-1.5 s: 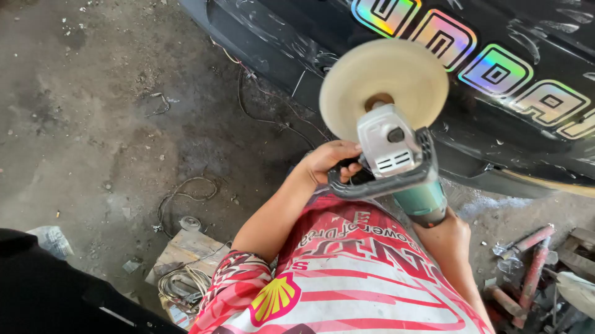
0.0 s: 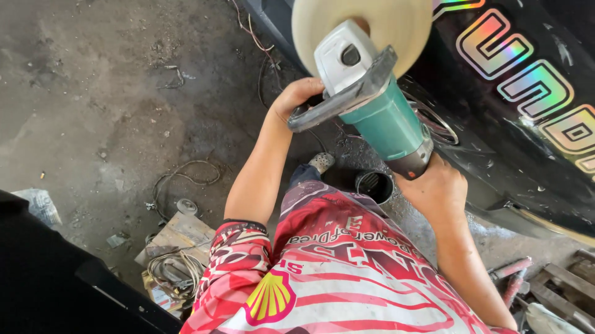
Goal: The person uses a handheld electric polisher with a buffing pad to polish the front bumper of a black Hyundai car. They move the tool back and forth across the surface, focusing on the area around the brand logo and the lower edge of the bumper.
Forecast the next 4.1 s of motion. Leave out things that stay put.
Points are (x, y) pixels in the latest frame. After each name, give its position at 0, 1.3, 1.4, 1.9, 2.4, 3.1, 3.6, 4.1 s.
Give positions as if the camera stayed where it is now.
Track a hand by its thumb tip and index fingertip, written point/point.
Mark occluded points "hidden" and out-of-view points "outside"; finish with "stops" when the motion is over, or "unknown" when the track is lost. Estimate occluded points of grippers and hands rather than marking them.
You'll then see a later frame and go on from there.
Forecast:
teal electric polisher with buffing pad: (361, 79) (341, 122) (322, 114) (324, 128) (402, 191) (347, 161) (415, 214) (405, 204)
left hand: (323, 83)/(332, 89) (315, 123)/(323, 129) (301, 112)/(313, 116) (309, 128)/(315, 135) (388, 176)/(379, 187) (333, 153)/(332, 159) (411, 198)/(403, 205) (404, 197)/(397, 200)
right hand: (395, 168)/(423, 165) (378, 197)/(403, 192) (370, 195)/(393, 186) (366, 207)/(389, 199) (382, 233)/(394, 227) (362, 203)/(385, 189) (383, 229)/(408, 231) (378, 224)/(402, 221)

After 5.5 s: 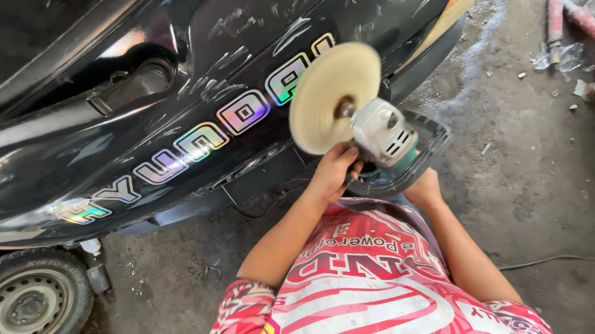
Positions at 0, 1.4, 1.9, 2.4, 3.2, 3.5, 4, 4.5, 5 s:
teal electric polisher with buffing pad: (381, 132) (397, 118) (385, 121) (417, 84) (456, 24) (397, 74) (443, 43) (439, 43) (384, 83)
left hand: (355, 150)/(359, 149) (372, 135)/(379, 131) (360, 143)/(366, 135) (377, 108)/(387, 101) (422, 93)/(402, 62) (390, 140)/(377, 136) (431, 110)/(418, 101) (437, 100)/(421, 95) (378, 151)/(362, 153)
right hand: (393, 174)/(397, 157) (376, 184)/(384, 161) (373, 184)/(382, 158) (398, 166)/(411, 137) (464, 143)/(492, 105) (418, 166)/(437, 131) (422, 157)/(443, 125) (426, 158)/(442, 128) (406, 170)/(424, 135)

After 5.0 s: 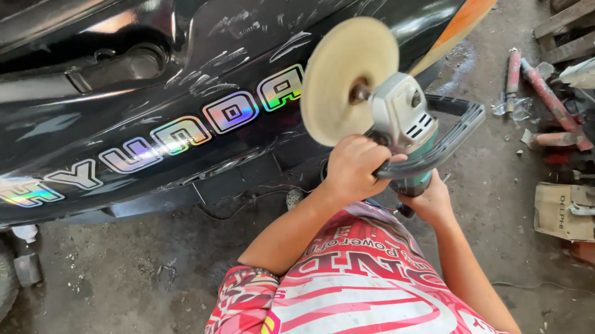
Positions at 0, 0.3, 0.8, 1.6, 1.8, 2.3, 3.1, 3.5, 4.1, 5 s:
teal electric polisher with buffing pad: (400, 113) (387, 133) (430, 67) (252, 128) (181, 169) (246, 138) (346, 90) (223, 134) (115, 184) (294, 119)
left hand: (400, 166)/(385, 165) (389, 180)/(375, 182) (421, 109)/(411, 104) (244, 182)/(227, 184) (175, 220)/(168, 228) (243, 190)/(224, 193) (335, 137)/(325, 137) (215, 192)/(201, 197) (88, 232)/(86, 236) (279, 187)/(271, 185)
right hand: (398, 196)/(417, 168) (401, 203)/(416, 174) (485, 179)/(518, 119) (376, 182)/(362, 121) (307, 197)/(278, 135) (372, 188)/(351, 124) (427, 182)/(443, 133) (345, 190)/(333, 129) (245, 215)/(211, 154) (347, 165)/(363, 131)

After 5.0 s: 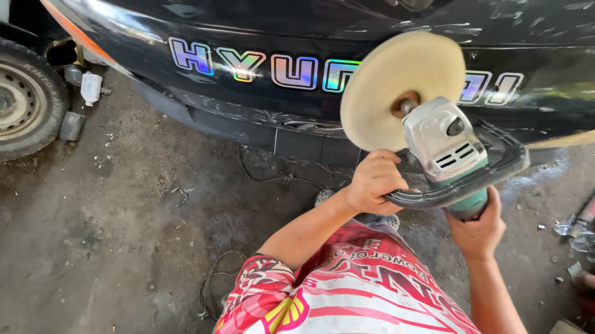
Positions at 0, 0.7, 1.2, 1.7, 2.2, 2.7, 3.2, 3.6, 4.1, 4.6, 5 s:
teal electric polisher with buffing pad: (442, 141) (355, 125) (450, 138) (385, 125) (448, 124) (457, 127) (492, 122) (498, 121) (501, 118) (496, 122) (427, 126)
left hand: (408, 196)/(404, 189) (342, 166)/(325, 172) (424, 179)/(400, 176) (382, 171)/(365, 171) (426, 169)/(404, 168) (441, 174)/(419, 175) (467, 168)/(442, 170) (471, 166)/(447, 169) (475, 165)/(450, 169) (460, 173)/(438, 171) (416, 169)/(396, 174)
right hand: (445, 208)/(486, 188) (405, 175)/(428, 145) (458, 191)/(497, 179) (447, 175)/(468, 146) (483, 177)/(525, 160) (498, 180)/(535, 159) (518, 184)/(564, 165) (530, 182)/(576, 166) (534, 194)/(586, 175) (517, 190)/(563, 173) (472, 177)/(502, 150)

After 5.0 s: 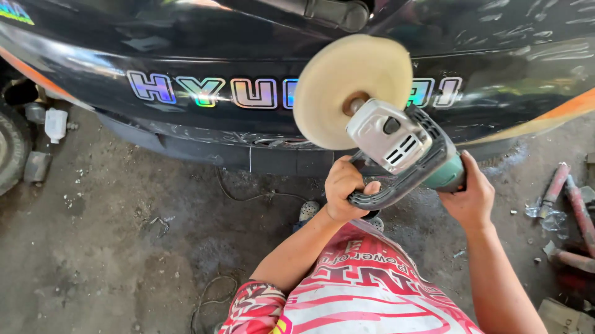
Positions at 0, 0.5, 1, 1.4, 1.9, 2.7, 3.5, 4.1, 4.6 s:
teal electric polisher with buffing pad: (390, 137) (463, 105) (450, 117) (482, 106) (439, 123) (451, 115) (436, 130) (446, 123) (380, 128)
left hand: (382, 183)/(364, 189) (435, 149)/(405, 158) (434, 157)/(410, 163) (467, 146)/(436, 154) (426, 160)/(404, 165) (448, 141)/(426, 150) (396, 209)/(377, 162) (356, 192)/(348, 171) (299, 186)/(292, 164)
right hand: (440, 180)/(463, 152) (446, 175)/(496, 156) (421, 187)/(463, 168) (438, 181)/(481, 168) (417, 189)/(459, 170) (375, 186)/(415, 149) (427, 153)/(416, 140) (429, 165)/(424, 138) (355, 165)/(374, 132)

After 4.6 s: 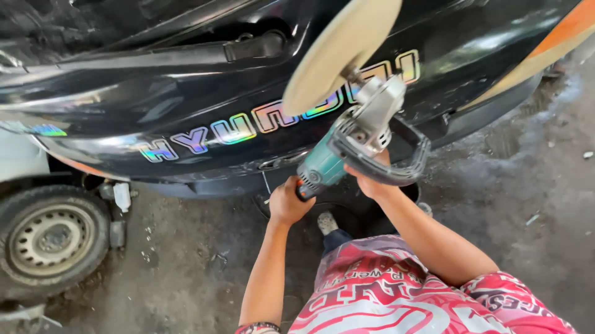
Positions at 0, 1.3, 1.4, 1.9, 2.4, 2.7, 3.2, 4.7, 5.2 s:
teal electric polisher with buffing pad: (364, 119) (301, 141) (287, 144) (316, 141) (272, 154) (212, 152) (241, 148) (283, 152) (205, 173)
left hand: (313, 196)/(300, 179) (254, 200)/(238, 195) (244, 206)/(229, 197) (254, 204)/(242, 188) (257, 207)/(253, 191) (271, 212)/(264, 192) (325, 220)/(322, 195) (300, 189)/(299, 168) (215, 203)/(231, 178)
right hand: (344, 166)/(354, 128) (290, 184)/(296, 147) (274, 185)/(283, 146) (302, 180)/(307, 154) (250, 208)/(275, 157) (205, 211)/(227, 152) (242, 206)/(247, 168) (344, 219)/(351, 203) (296, 214)/(295, 187)

